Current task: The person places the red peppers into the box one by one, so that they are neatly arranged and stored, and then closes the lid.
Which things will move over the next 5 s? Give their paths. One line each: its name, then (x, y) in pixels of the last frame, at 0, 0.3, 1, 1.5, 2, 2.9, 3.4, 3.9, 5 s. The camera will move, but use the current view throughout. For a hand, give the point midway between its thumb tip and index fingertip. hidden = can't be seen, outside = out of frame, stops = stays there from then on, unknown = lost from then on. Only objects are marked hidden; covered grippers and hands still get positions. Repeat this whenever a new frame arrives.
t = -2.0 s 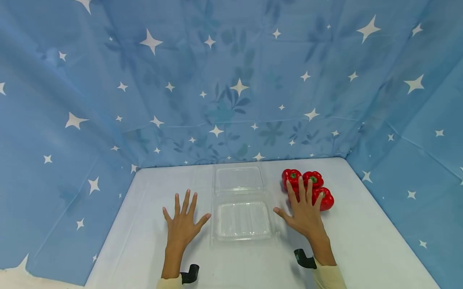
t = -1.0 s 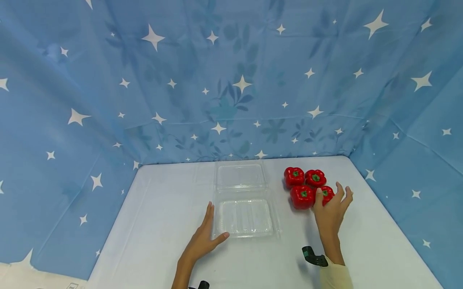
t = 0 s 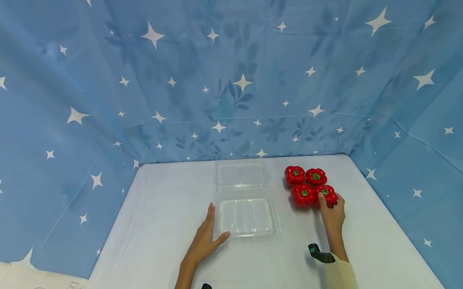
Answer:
red bell pepper: (326, 196) (328, 197) (337, 198) (330, 190) (297, 191) (249, 203) (240, 205) (236, 205) (235, 202)
right hand: (335, 194) (339, 197) (350, 197) (339, 189) (304, 191) (253, 203) (242, 205) (238, 205) (241, 202)

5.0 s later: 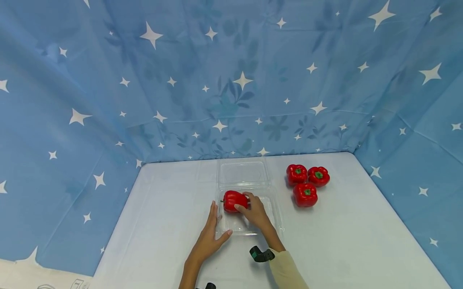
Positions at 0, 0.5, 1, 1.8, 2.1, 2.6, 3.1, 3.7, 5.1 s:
red bell pepper: (305, 195) (305, 195) (305, 195) (305, 195) (305, 195) (305, 195) (305, 195) (304, 194) (299, 188)
right hand: (242, 201) (242, 201) (240, 201) (242, 202) (250, 199) (284, 185) (315, 190) (309, 195) (303, 189)

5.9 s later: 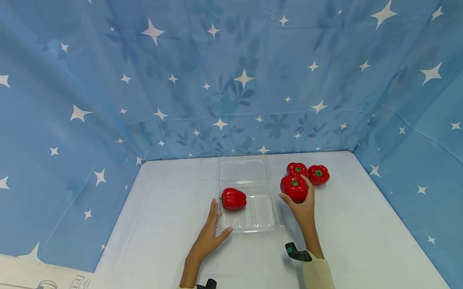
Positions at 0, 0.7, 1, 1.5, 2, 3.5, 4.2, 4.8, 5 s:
red bell pepper: (294, 188) (296, 188) (297, 187) (289, 187) (280, 189) (260, 196) stops
right hand: (296, 185) (307, 181) (311, 182) (301, 183) (287, 186) (262, 198) stops

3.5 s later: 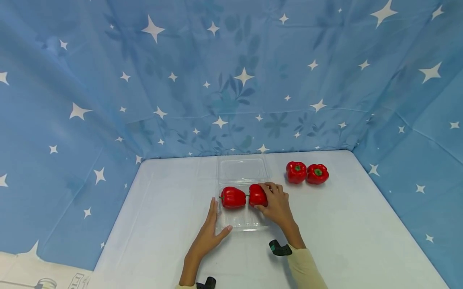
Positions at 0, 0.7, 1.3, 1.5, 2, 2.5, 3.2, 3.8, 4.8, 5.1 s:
right hand: (261, 197) (261, 197) (262, 197) (261, 197) (261, 197) (261, 195) (291, 183) (321, 181) (325, 175) (324, 175)

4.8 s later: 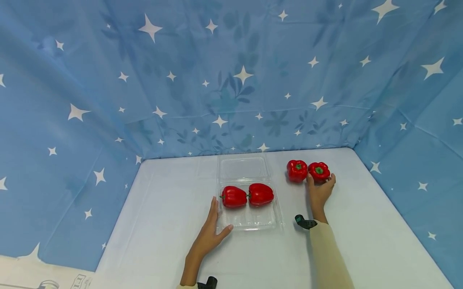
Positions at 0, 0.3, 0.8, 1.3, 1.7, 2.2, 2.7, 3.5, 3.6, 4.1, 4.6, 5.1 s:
red bell pepper: (319, 172) (319, 172) (322, 173) (326, 178) (327, 182) (317, 178) (297, 180) (258, 199) (254, 202) (242, 209) (237, 212) (237, 213)
right hand: (326, 174) (325, 173) (329, 173) (335, 175) (335, 177) (322, 174) (302, 176) (260, 199) (256, 202) (243, 210) (237, 214) (237, 215)

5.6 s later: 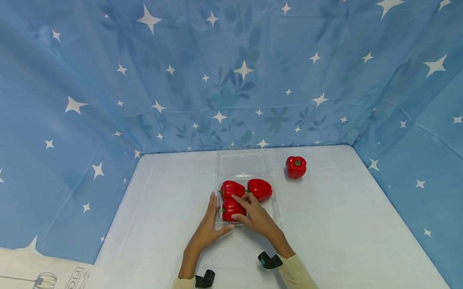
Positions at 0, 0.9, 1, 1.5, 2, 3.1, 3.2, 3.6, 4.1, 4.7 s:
right hand: (236, 209) (237, 209) (237, 209) (238, 209) (239, 209) (289, 175) (297, 171) (306, 168) stops

